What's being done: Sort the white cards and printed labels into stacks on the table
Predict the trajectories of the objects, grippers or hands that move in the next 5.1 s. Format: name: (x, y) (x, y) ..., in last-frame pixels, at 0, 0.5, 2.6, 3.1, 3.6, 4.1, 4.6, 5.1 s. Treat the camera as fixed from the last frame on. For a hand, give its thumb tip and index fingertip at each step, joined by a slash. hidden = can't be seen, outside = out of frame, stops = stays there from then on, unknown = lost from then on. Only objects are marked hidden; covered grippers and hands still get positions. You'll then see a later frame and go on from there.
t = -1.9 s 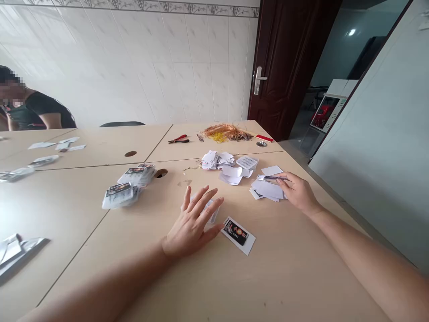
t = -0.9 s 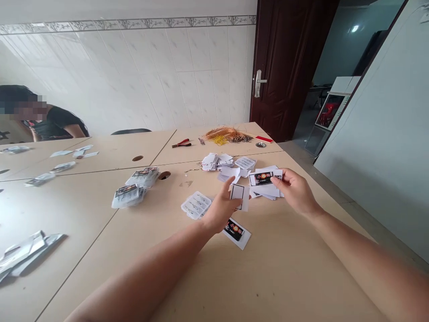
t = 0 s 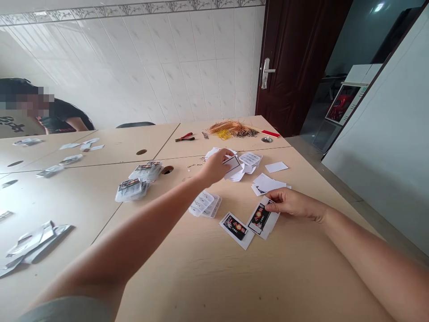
white backing card with black outline: (231, 165) hidden (247, 195) (241, 186) (228, 154) (232, 158) stops
bunch of white backing scraps: (236, 174) (242, 173) (251, 180) (241, 176) (226, 143) (230, 154) stops
left hand: (235, 162)/(232, 157) (243, 181)/(244, 172) (253, 183)/(252, 175) (242, 170)/(238, 166) (232, 150)/(228, 146) (231, 155)/(228, 149) (234, 166)/(231, 161) (236, 161)/(233, 155)
right hand: (259, 209)/(257, 211) (256, 208)/(254, 209) (257, 211)/(257, 216) (255, 210)/(256, 212) (254, 209)/(253, 209) (253, 208)/(251, 207) (253, 208)/(253, 209) (259, 198)/(259, 200)

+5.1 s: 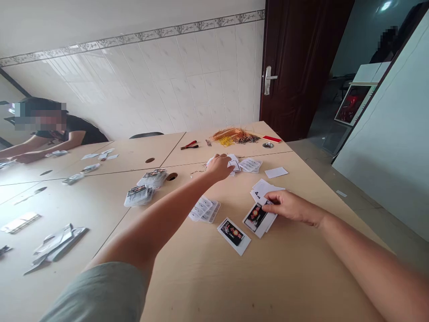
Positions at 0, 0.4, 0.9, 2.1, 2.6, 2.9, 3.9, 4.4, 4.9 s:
black printed label on white backing: (259, 217) (277, 179) (257, 216) (257, 216) (257, 216) (257, 216) hidden hidden hidden
stack of white-backed printed labels: (267, 190) (267, 190) (264, 191) (268, 183) (228, 216) (231, 214) (249, 219) stops
small bunch of printed labels: (257, 195) (257, 195) (257, 195) (257, 195) hidden hidden (267, 194) (274, 193) (259, 210)
left hand: (235, 167)/(233, 161) (237, 263)/(245, 249) (239, 275)/(244, 245) (237, 251)/(241, 225) (232, 216)/(236, 195) (234, 216)/(235, 202) (251, 254)/(254, 226) (251, 260)/(254, 229) (236, 245)/(240, 223)
right hand: (257, 204)/(257, 206) (279, 173)/(278, 171) (266, 192)/(266, 188) (269, 184)/(270, 180) (248, 231)/(235, 230) (257, 205)/(253, 189) (263, 196)/(262, 189) (269, 191)/(270, 186) (256, 206)/(255, 198)

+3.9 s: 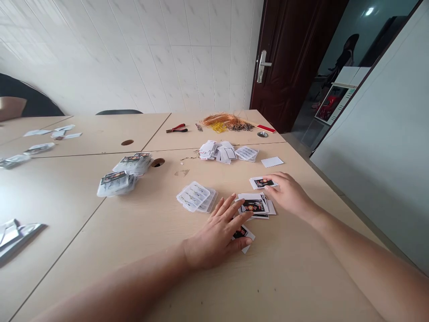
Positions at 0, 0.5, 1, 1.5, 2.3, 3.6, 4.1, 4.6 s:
small bunch of printed labels: (263, 182) (270, 182) (256, 198) (257, 199) (256, 203) (263, 200) (271, 196) (271, 196)
black printed label on white backing: hidden hidden hidden hidden (244, 208) (252, 212) (242, 179) (221, 176)
left hand: (251, 241)/(252, 214) (250, 247)/(252, 217) (234, 234)/(238, 212) (238, 236)/(248, 212) (241, 230)/(245, 212) (246, 230)/(247, 203) (229, 183)/(231, 154) (213, 183)/(213, 151)
right hand: (259, 185)/(258, 178) (265, 180)/(265, 175) (254, 195)/(252, 187) (249, 201)/(246, 193) (246, 206)/(245, 198) (246, 200)/(245, 195) (253, 170)/(246, 146) (236, 173)/(230, 157)

